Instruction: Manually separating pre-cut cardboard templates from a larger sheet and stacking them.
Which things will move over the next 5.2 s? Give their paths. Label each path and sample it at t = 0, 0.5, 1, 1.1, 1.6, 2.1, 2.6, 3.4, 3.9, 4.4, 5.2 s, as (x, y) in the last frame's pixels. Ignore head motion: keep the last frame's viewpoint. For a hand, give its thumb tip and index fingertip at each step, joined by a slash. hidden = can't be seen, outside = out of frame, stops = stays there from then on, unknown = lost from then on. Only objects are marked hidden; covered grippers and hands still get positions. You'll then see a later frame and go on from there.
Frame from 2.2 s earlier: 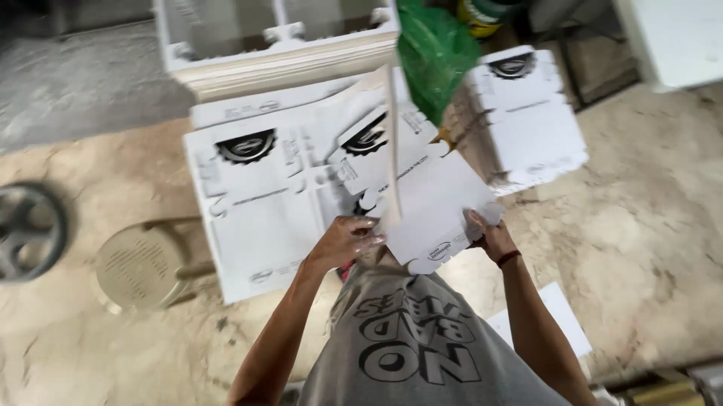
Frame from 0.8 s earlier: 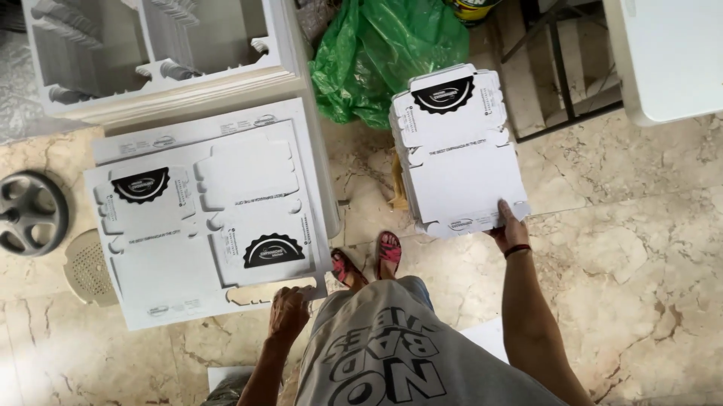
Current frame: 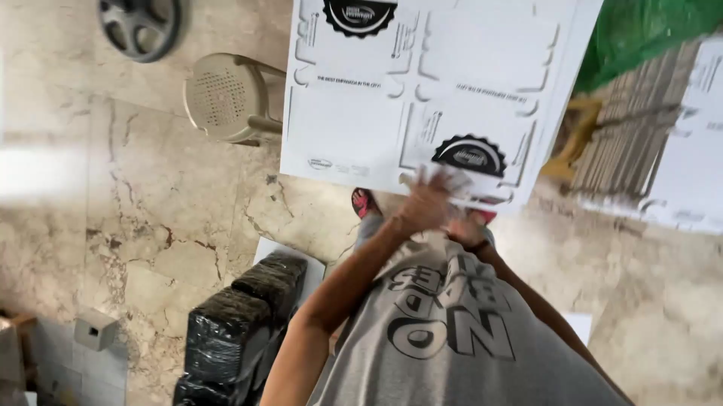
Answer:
white cardboard sheet frame with two cutouts: (411, 90) (412, 91) (420, 95) (424, 88) (418, 92) (424, 92) (421, 86) (422, 77) (420, 91) (422, 97) (413, 104)
white die-cut box template with black logo: (348, 81) (351, 83) (360, 87) (363, 80) (360, 80) (359, 80) (361, 77) (361, 79) (360, 77) (367, 82) (360, 82)
left hand: (459, 217)/(452, 192) (271, 159)/(268, 148) (334, 146)/(308, 113) (376, 148)/(351, 107) (373, 157)/(375, 101) (378, 162)/(404, 116) (374, 158)/(402, 115) (368, 151)/(402, 118) (347, 156)/(375, 131) (318, 145)/(350, 136) (301, 123)/(347, 128)
right hand: (445, 206)/(434, 207) (404, 186)/(399, 178) (406, 180)/(404, 173) (402, 178)/(404, 180) (391, 173)/(393, 184) (391, 177)/(394, 188) (391, 168)/(386, 171) (385, 168)/(385, 165) (398, 168)/(392, 181) (313, 169)/(322, 168) (294, 159)/(290, 176)

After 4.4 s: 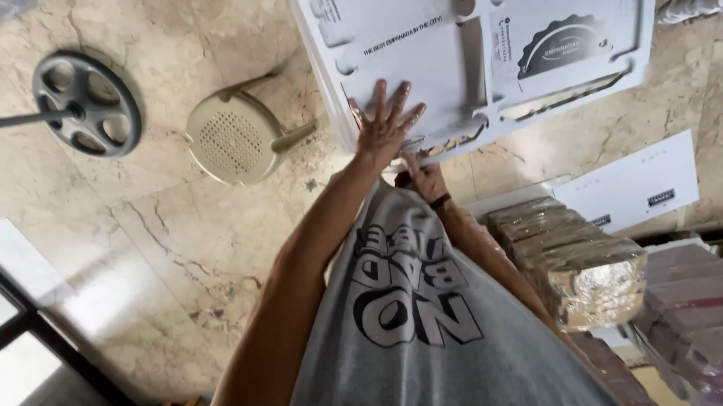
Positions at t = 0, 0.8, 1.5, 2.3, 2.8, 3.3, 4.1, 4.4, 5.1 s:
white cardboard sheet frame with two cutouts: (480, 17) (476, 30) (481, 30) (461, 12) (459, 9) (456, 16) (470, 12) (474, 8) outside
white die-cut box template with black logo: (401, 39) (400, 44) (404, 40) (389, 50) (384, 53) (382, 58) (389, 48) stops
left hand: (386, 138)/(418, 109) (366, 129)/(416, 104) (374, 110)/(425, 100) (347, 89)/(322, 52) (349, 99)/(331, 54) (347, 104)/(328, 48) (345, 81)/(333, 32) (333, 71)/(326, 36) (314, 7)/outside
right hand: (400, 166)/(402, 159) (376, 167)/(380, 186) (369, 159)/(363, 179) (633, 69)/(659, 59) (641, 64)/outside outside outside outside outside

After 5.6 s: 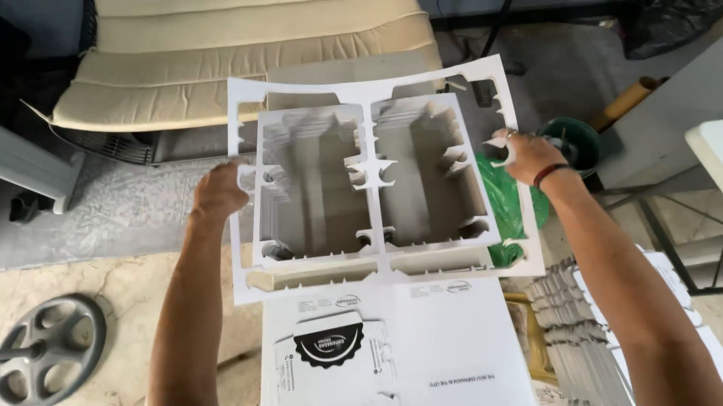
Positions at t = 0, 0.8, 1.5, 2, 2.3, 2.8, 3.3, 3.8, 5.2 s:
white cardboard sheet frame with two cutouts: (372, 171) (330, 131) (349, 143) (345, 136) (342, 118) (357, 141) (372, 211) stops
white die-cut box template with black logo: (336, 372) (336, 372) (336, 372) (336, 372) (336, 372) (336, 372) (336, 372) outside outside
left hand: (239, 195)/(247, 167) (252, 173)/(259, 145) (258, 186)/(264, 165) (244, 180)/(257, 162) (226, 174)/(244, 151) (264, 184)/(267, 167) unknown
right hand: (514, 163)/(501, 133) (471, 148)/(464, 128) (470, 168)/(466, 143) (479, 153)/(469, 134) (486, 139)/(476, 118) (467, 165)/(466, 146) (503, 233)/(502, 216) outside outside

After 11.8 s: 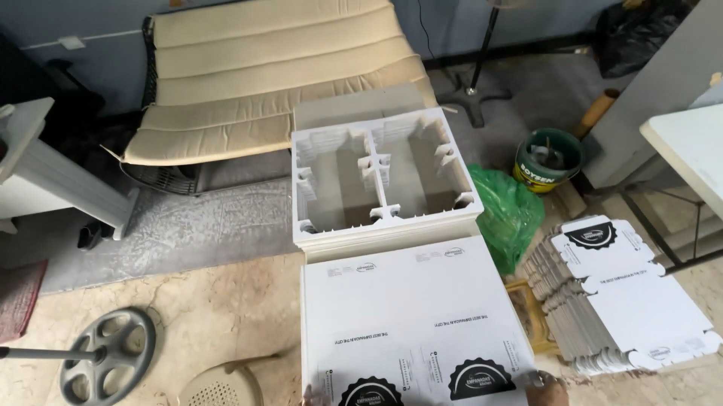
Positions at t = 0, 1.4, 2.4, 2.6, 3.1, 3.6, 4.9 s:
large white pre-cut sheet with two black logos: (409, 333) (412, 322) (415, 333) (413, 332) (403, 312) (411, 311) (426, 328)
right hand: (527, 376)/(538, 372) (523, 363)/(542, 369) (533, 388)/(536, 399) (528, 388)/(536, 398) (523, 355)/(528, 363) (525, 370)/(525, 374) (535, 387)/outside

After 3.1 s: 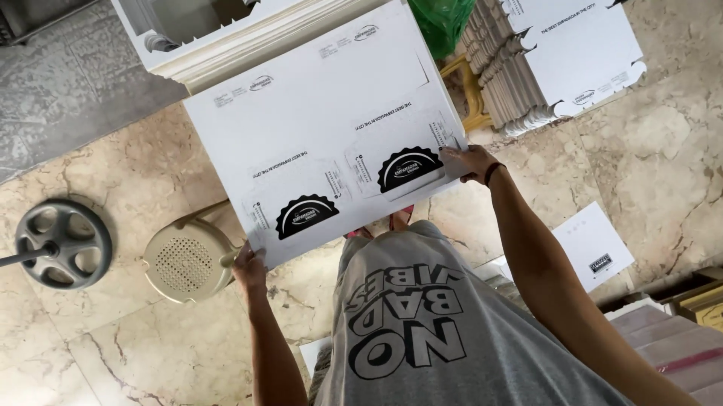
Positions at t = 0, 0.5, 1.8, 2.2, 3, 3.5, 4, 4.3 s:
large white pre-cut sheet with two black logos: (325, 135) (330, 134) (351, 147) (349, 142) (345, 142) (347, 145) (341, 157) (343, 158)
left hand: (266, 248)/(248, 238) (259, 244)/(244, 240) (431, 164)/(433, 120) (441, 129)/(415, 83) (424, 130)/(414, 84) (397, 194)/(405, 146) (385, 197)/(399, 154) (386, 194)/(397, 146)
right hand: (449, 147)/(455, 152) (447, 163)/(448, 166) (458, 174)/(467, 188) (454, 119)/(449, 141) (458, 127)/(455, 147) (432, 216)/(419, 230) (403, 220)/(397, 231) (398, 222)/(393, 230)

